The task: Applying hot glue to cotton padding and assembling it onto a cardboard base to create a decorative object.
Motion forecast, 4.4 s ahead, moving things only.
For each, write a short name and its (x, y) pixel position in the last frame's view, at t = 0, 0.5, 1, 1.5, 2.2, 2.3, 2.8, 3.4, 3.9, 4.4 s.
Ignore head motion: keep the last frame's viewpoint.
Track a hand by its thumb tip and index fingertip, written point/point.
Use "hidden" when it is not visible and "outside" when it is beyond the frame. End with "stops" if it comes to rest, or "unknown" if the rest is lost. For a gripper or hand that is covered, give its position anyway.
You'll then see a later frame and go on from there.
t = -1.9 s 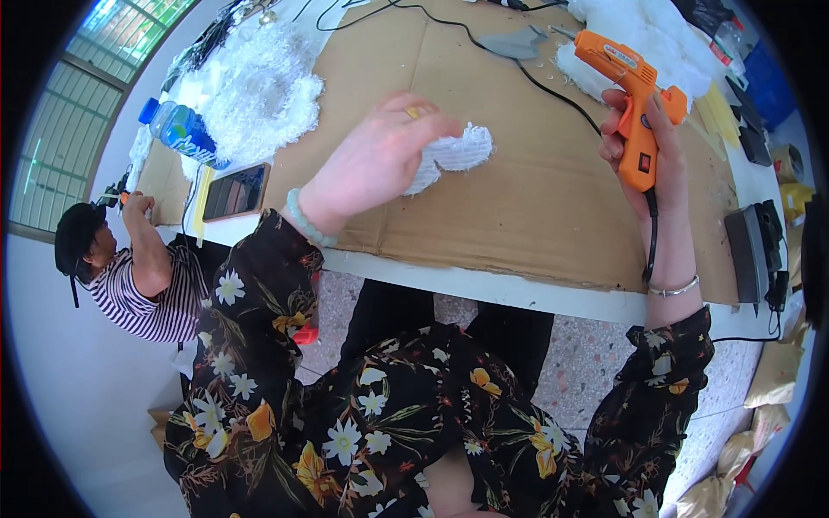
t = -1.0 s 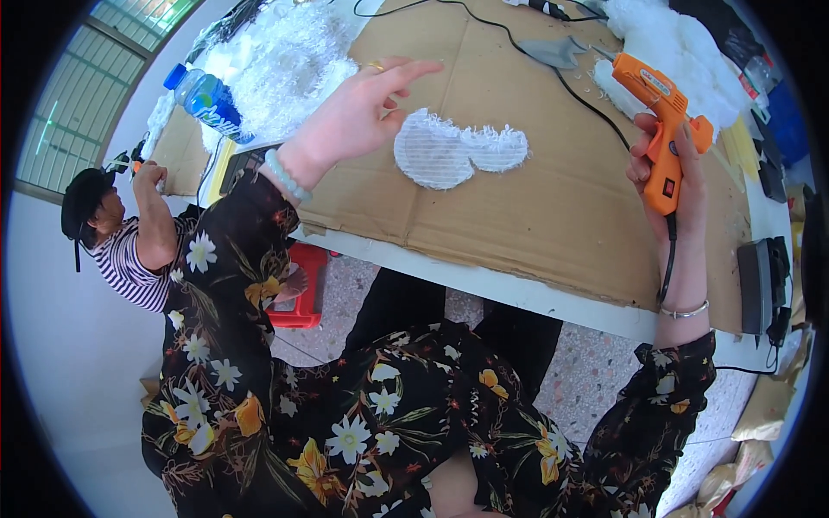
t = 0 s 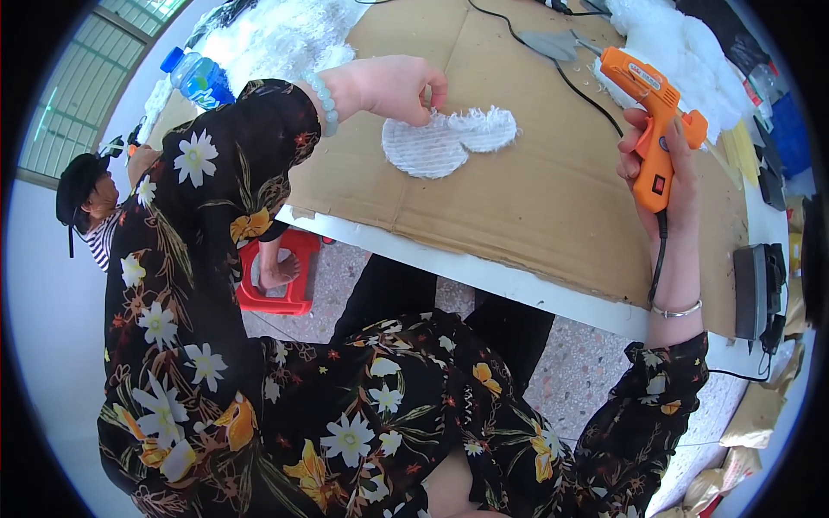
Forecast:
orange hot glue gun: (657, 106) (666, 115) (670, 114) (568, 104) (508, 110) (511, 106) (508, 107) (504, 112) (506, 108) (518, 122)
white fuzzy two-lobed fabric piece: (444, 139) (451, 133) (456, 126) (456, 126) (472, 132) (472, 131) (471, 132) (469, 137) (465, 124) (461, 112)
left hand: (420, 115)/(428, 104) (417, 113)/(426, 103) (347, 91)/(359, 87) (393, 104)/(400, 84) (422, 95)/(423, 95) stops
right hand: (675, 115)/(630, 109) (684, 126)/(641, 119) (691, 130)/(646, 119) (586, 118)/(557, 114) (500, 135)/(502, 125) (502, 134)/(505, 127) (502, 130)/(501, 125) (503, 136)/(502, 125) (502, 131)/(502, 123) (516, 147)/(515, 131)

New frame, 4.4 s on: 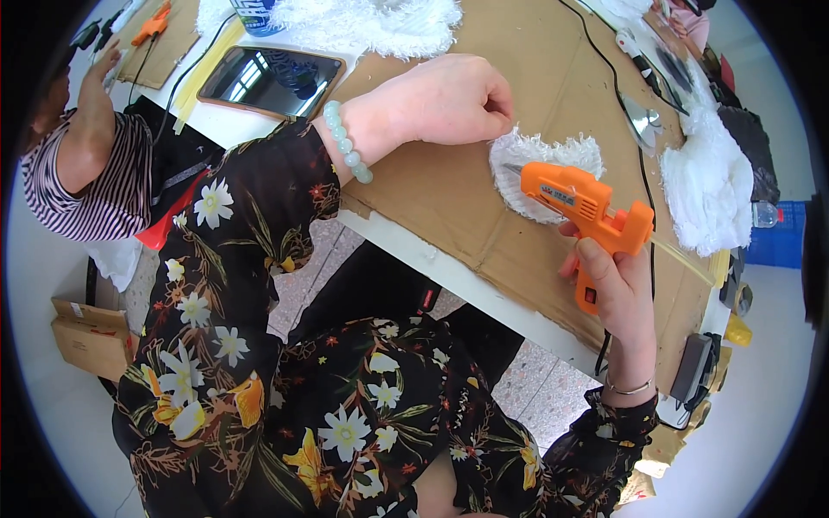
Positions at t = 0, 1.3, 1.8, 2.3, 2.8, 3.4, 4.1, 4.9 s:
orange hot glue gun: (589, 212) (593, 216) (587, 211) (590, 213) (601, 231) (596, 233) stops
white fuzzy two-lobed fabric piece: (534, 158) (537, 160) (535, 158) (537, 161) (541, 166) (545, 163) (555, 165) (558, 169)
left hand: (499, 121)/(493, 118) (498, 119)/(494, 115) (496, 120)/(490, 114) (500, 118)/(494, 113) (502, 116)/(498, 112) (489, 126)/(502, 122) (475, 116)/(516, 107) (475, 126)/(519, 136)
right hand: (585, 242)/(577, 208) (589, 245)/(579, 214) (583, 245)/(573, 215) (587, 250)/(579, 219) (596, 267)/(589, 236) (591, 264)/(584, 234) (580, 261)/(577, 230) (583, 261)/(577, 234)

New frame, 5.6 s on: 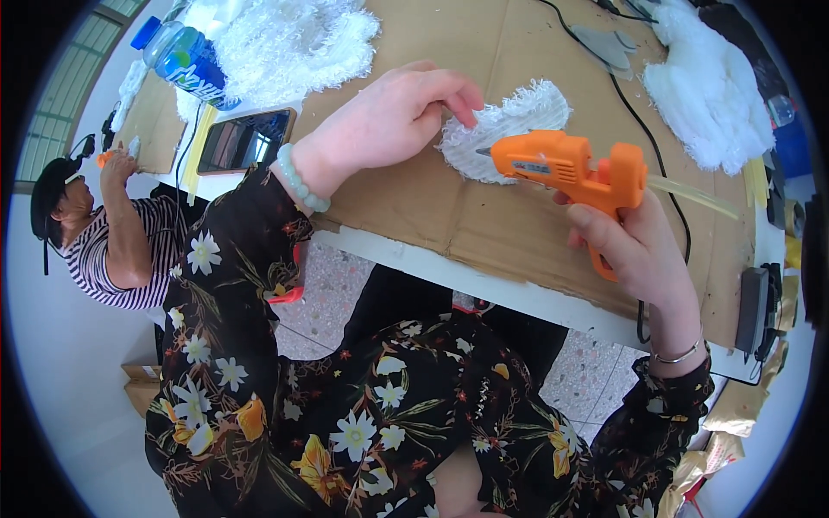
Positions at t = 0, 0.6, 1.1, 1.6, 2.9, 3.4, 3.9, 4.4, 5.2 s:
orange hot glue gun: (580, 177) (563, 176) (568, 178) (569, 178) (586, 190) (596, 196) (607, 198) (594, 196) (603, 193)
left hand: (430, 110)/(472, 102) (439, 145)/(469, 122) (449, 151)/(462, 134) (450, 148)/(460, 136) (461, 168)/(470, 147) (469, 160)/(453, 154) (466, 142)/(469, 136) (484, 162)/(505, 120) (475, 158)/(493, 125)
right hand: (572, 217)/(566, 181) (556, 215)/(555, 184) (561, 220)/(563, 191) (564, 223)/(563, 190) (582, 232)/(576, 198) (591, 237)/(585, 202) (604, 236)/(595, 201) (590, 239)/(586, 205) (600, 234)/(590, 198)

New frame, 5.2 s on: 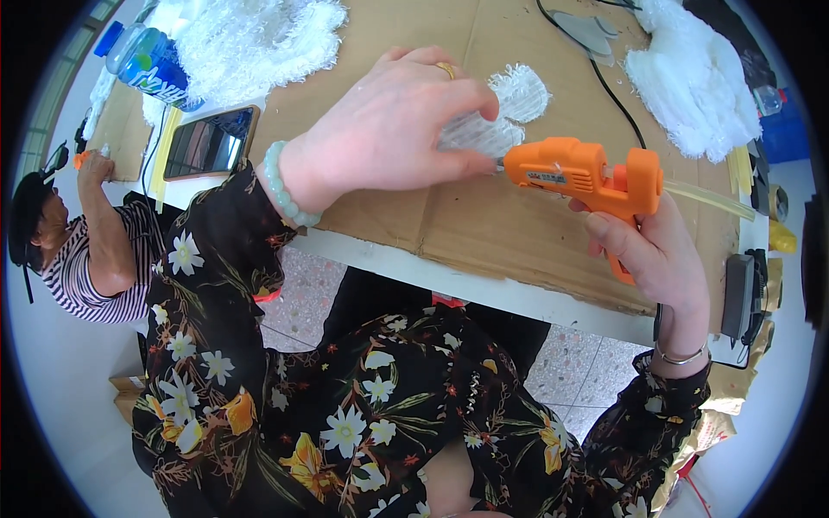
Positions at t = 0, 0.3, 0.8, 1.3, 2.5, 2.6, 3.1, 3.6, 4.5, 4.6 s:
orange hot glue gun: (595, 183) (589, 185) (588, 183) (583, 178) (597, 174) (608, 151) (585, 44) (568, 56) (592, 87) (560, 87)
white fuzzy two-lobed fabric piece: (492, 126) (504, 120) (507, 117) (504, 116) (469, 146) (469, 146) (469, 146) (496, 102) (470, 162) (464, 157)
left hand: (462, 147)/(480, 113) (463, 165)/(473, 143) (458, 165)/(468, 153) (460, 156)/(466, 149) (394, 194)/(416, 179) (410, 192)/(429, 182) (417, 120)/(428, 109) (438, 148)/(457, 138) (399, 220)/(416, 213) (407, 221)/(428, 212)
right hand: (592, 224)/(581, 187) (588, 227)/(582, 189) (585, 225)/(579, 183) (579, 219)/(569, 176) (602, 219)/(584, 168) (615, 190)/(590, 146) (596, 46)/(558, 53) (563, 55)/(532, 61) (620, 92)/(555, 98) (584, 90)/(521, 103)

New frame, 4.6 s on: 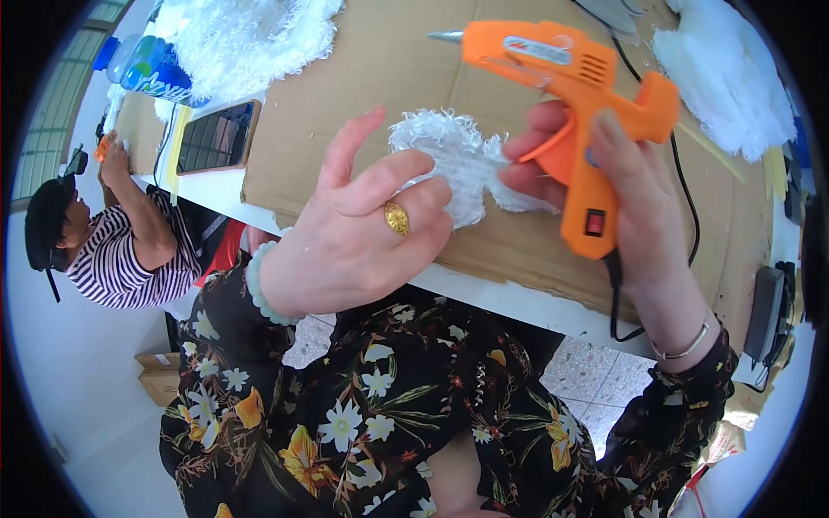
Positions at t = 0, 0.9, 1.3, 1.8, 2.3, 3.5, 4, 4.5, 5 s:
orange hot glue gun: (583, 96) (574, 59) (620, 225) (587, 211) (581, 208) (594, 210) (605, 212) (606, 216) (619, 204)
white fuzzy two-lobed fabric piece: (469, 170) (449, 149) (449, 149) (473, 158) (474, 155) (482, 151) stops
left hand: (410, 231)/(430, 227) (382, 206)/(394, 165) (403, 213)/(425, 165) (423, 204)/(420, 190) (421, 200)/(418, 187) (419, 189)/(444, 167) (434, 211)/(449, 171) (434, 198)/(452, 171) (448, 225)/(461, 165)
right hand: (611, 107)/(536, 108) (609, 76)/(525, 71) (619, 283)/(598, 221) (584, 251)/(573, 216) (578, 242)/(567, 213) (588, 245)/(588, 199) (602, 244)/(601, 220) (604, 253)/(605, 208) (615, 240)/(618, 206)

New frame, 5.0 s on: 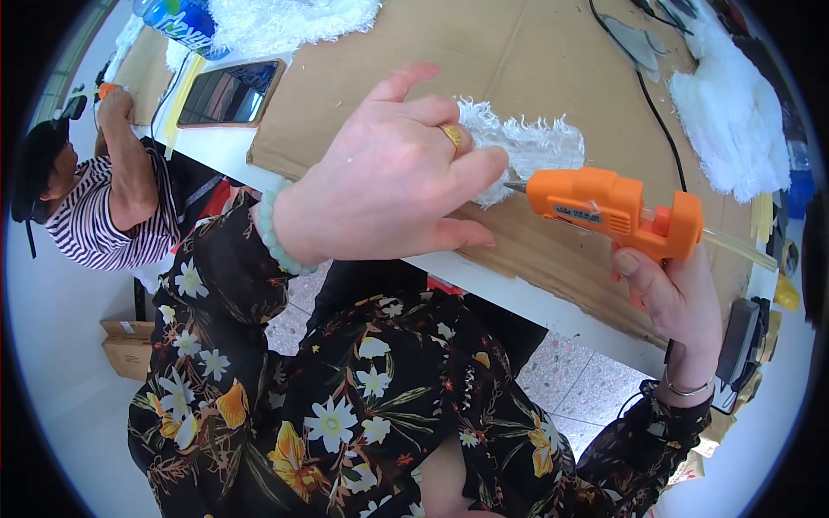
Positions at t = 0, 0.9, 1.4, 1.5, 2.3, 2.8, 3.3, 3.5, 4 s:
orange hot glue gun: (623, 223) (613, 220) (613, 213) (614, 212) (706, 112) (691, 89) (670, 75) (666, 72) (658, 70)
white fuzzy two-lobed fabric piece: (513, 149) (512, 143) (512, 142) (512, 140) (492, 99) stops
left hand: (459, 221)/(486, 164) (464, 203)/(483, 171) (475, 179)/(470, 179) (465, 182)/(487, 164) (488, 152)/(487, 105) (457, 92)/(441, 74) (453, 94)/(439, 75) (406, 50)/(394, 46) (449, 205)/(440, 158)
right hand: (617, 255)/(620, 225) (610, 250)/(616, 223) (609, 246)/(614, 211) (609, 244)/(614, 209) (721, 119)/(687, 125) (708, 92)/(674, 106) (681, 77)/(649, 98) (676, 71)/(644, 94) (675, 72)/(642, 92)

